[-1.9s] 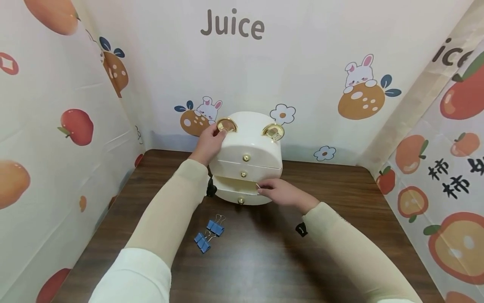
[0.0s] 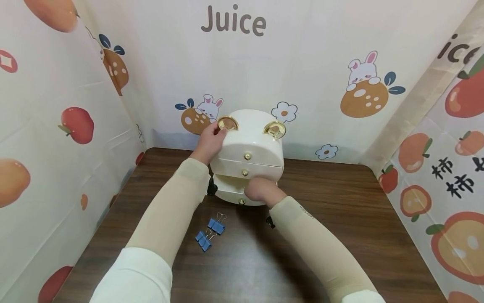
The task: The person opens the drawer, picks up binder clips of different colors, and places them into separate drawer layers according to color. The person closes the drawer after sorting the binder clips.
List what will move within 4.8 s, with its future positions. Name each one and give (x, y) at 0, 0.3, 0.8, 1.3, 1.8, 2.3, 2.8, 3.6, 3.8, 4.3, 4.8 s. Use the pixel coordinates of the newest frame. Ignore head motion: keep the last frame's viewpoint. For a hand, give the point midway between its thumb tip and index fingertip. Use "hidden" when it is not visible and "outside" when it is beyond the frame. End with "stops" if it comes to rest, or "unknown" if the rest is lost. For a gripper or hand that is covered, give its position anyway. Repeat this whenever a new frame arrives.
blue binder clip: (204, 241) (204, 241) (204, 241) (204, 241) (204, 241) (202, 242) (203, 243) (204, 235) (208, 223) (233, 192) (252, 181)
right hand: (250, 196) (249, 195) (239, 186) (211, 221) (200, 238) (199, 245) (202, 248) (199, 236) (202, 224) (227, 193) (246, 182)

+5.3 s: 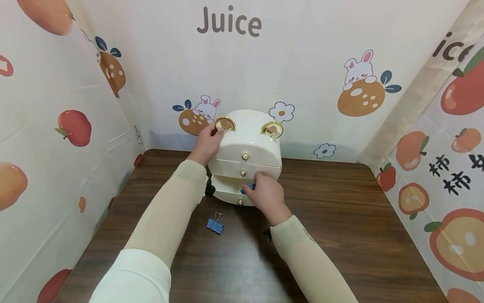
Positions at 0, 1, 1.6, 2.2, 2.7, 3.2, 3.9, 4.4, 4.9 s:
blue binder clip: (250, 187) (241, 184) (241, 184) (241, 184) (241, 184) (241, 184) (241, 184) (241, 184) hidden
blue binder clip: (216, 225) (216, 225) (216, 225) (216, 225) (216, 225) (214, 224) (212, 223) (220, 208) (235, 187)
right hand: (249, 188) (248, 188) (236, 188) (217, 212) (210, 229) (214, 233) (212, 225) (217, 210) (231, 189)

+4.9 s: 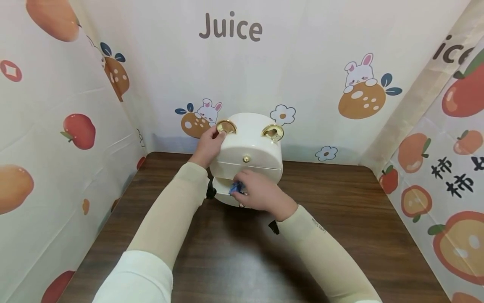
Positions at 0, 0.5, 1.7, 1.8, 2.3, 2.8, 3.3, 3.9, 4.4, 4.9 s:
right hand: (233, 191) (244, 187) (243, 191) (243, 192) (244, 193) (242, 205) (233, 224) (233, 217) (237, 207) (239, 205)

